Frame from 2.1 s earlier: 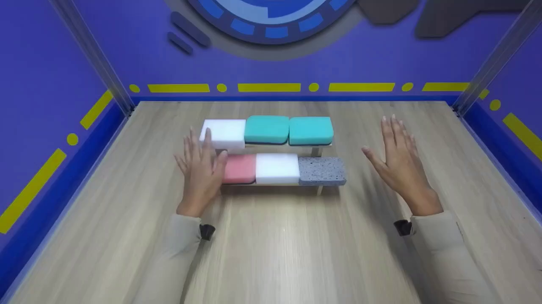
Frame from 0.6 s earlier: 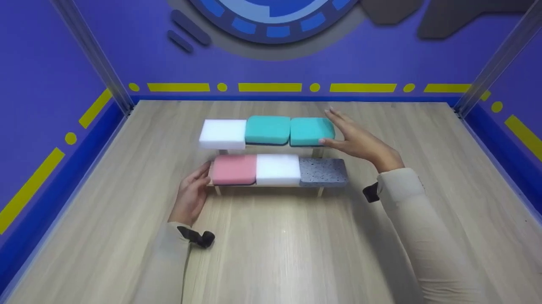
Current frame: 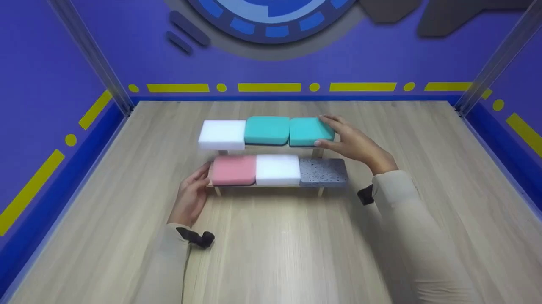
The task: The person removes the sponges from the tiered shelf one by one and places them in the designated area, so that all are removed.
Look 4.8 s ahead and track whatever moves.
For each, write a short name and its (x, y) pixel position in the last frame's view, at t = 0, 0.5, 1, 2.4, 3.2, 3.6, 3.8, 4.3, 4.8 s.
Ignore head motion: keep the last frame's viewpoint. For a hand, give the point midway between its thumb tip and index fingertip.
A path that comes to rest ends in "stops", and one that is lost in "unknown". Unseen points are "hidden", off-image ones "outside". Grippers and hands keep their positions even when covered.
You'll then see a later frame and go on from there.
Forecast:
teal sponge: (312, 131) (313, 131) (317, 129) (344, 128) (358, 131) (360, 136) (359, 138) (355, 144) (354, 147)
right hand: (320, 134) (322, 134) (327, 132) (354, 133) (368, 135) (370, 139) (370, 142) (365, 146) (362, 150)

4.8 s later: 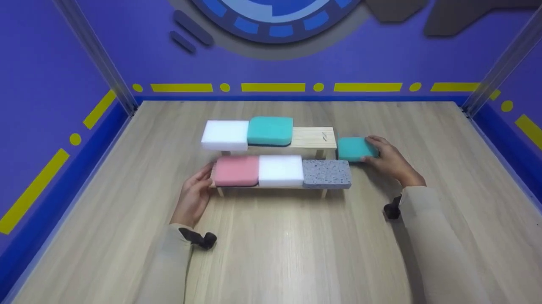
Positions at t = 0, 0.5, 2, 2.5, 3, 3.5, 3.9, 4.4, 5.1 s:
right hand: (367, 151) (366, 155) (369, 138) (357, 129) (338, 125) (316, 121) (301, 121) (287, 125) (277, 129)

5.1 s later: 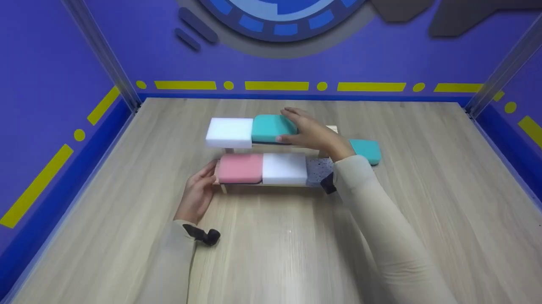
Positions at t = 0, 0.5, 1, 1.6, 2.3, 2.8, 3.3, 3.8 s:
teal sponge: (274, 128) (274, 129) (277, 131) (281, 130) (297, 127) (316, 123) (331, 125) (349, 126)
right hand: (281, 128) (283, 132) (285, 133) (289, 133) (306, 128) (324, 124) (339, 126) (357, 128)

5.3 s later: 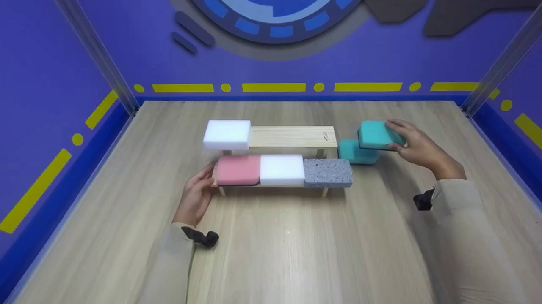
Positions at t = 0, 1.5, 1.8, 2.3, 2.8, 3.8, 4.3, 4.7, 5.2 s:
teal sponge: (380, 135) (399, 146) (399, 147) (401, 149) (399, 152) stops
right hand: (389, 138) (408, 150) (408, 150) (409, 151) (406, 155) (404, 159) (402, 154) (399, 150) (383, 143)

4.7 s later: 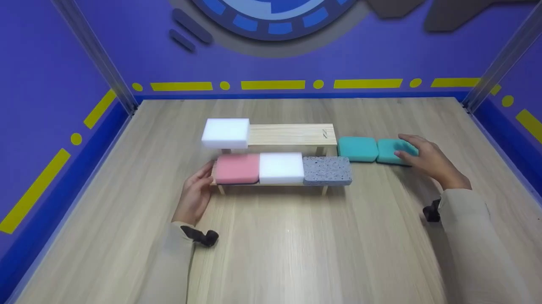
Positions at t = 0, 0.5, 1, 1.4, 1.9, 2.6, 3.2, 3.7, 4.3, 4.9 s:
right hand: (399, 147) (383, 140) (361, 131) (339, 127) (314, 126) (276, 131) (251, 129) (241, 133) stops

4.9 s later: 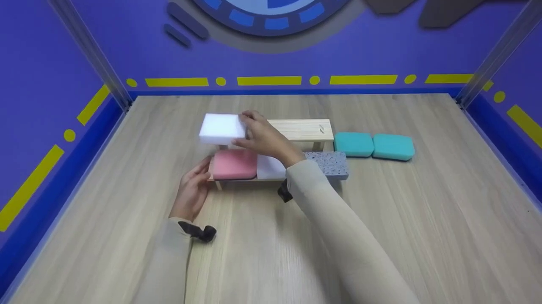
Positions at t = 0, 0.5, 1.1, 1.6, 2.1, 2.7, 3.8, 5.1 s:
white sponge: (223, 128) (226, 129) (232, 124) (246, 123) (264, 123) (284, 124) (316, 127) (345, 134)
right hand: (239, 132) (242, 132) (250, 128) (264, 126) (281, 126) (301, 128) (334, 133) (362, 137)

